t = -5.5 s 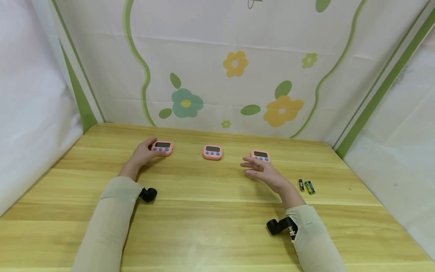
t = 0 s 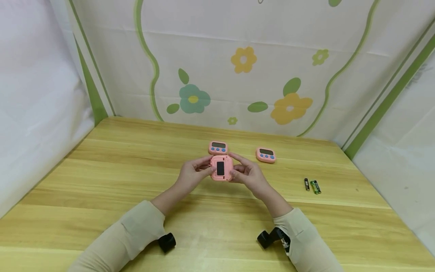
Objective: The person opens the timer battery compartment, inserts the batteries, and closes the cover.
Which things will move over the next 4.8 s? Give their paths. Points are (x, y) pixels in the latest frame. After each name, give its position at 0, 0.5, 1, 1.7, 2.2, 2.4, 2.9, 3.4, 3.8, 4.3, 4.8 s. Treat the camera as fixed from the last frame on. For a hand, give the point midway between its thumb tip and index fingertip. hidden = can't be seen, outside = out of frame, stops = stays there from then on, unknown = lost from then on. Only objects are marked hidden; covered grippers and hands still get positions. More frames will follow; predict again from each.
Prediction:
pink digital timer: (221, 168) (222, 170) (224, 174) (223, 179) (222, 181) (223, 181) (223, 184) (223, 184) (223, 184) (224, 183) (222, 180)
pink battery cover: (230, 168) (231, 170) (232, 174) (231, 179) stops
left hand: (214, 163) (217, 165) (218, 171) (218, 174) (217, 176) (217, 177) (218, 179) (218, 179) (218, 179) (218, 178) (217, 175)
right hand: (229, 164) (229, 165) (229, 169) (227, 174) (227, 175) (227, 176) (227, 178) (227, 178) (227, 178) (228, 178) (229, 174)

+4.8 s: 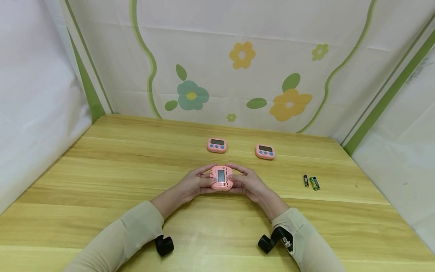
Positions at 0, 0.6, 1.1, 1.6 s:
pink battery cover: (230, 178) (232, 178) (233, 175) (238, 169)
right hand: (227, 171) (231, 171) (237, 169) (244, 164)

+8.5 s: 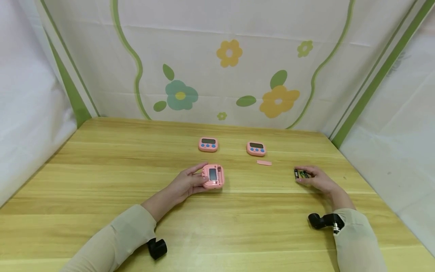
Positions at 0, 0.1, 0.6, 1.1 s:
black AAA battery: (296, 175) (297, 174) (297, 172) (300, 163)
right hand: (299, 174) (299, 175) (298, 173) (302, 162)

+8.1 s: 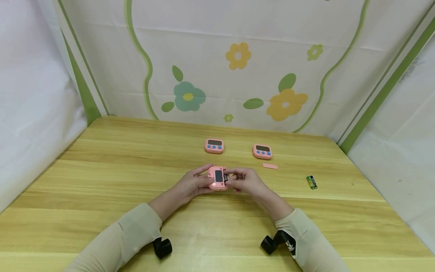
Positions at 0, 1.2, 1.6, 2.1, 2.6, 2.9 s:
right hand: (225, 179) (225, 177) (226, 177) (226, 177) (226, 175) (235, 170)

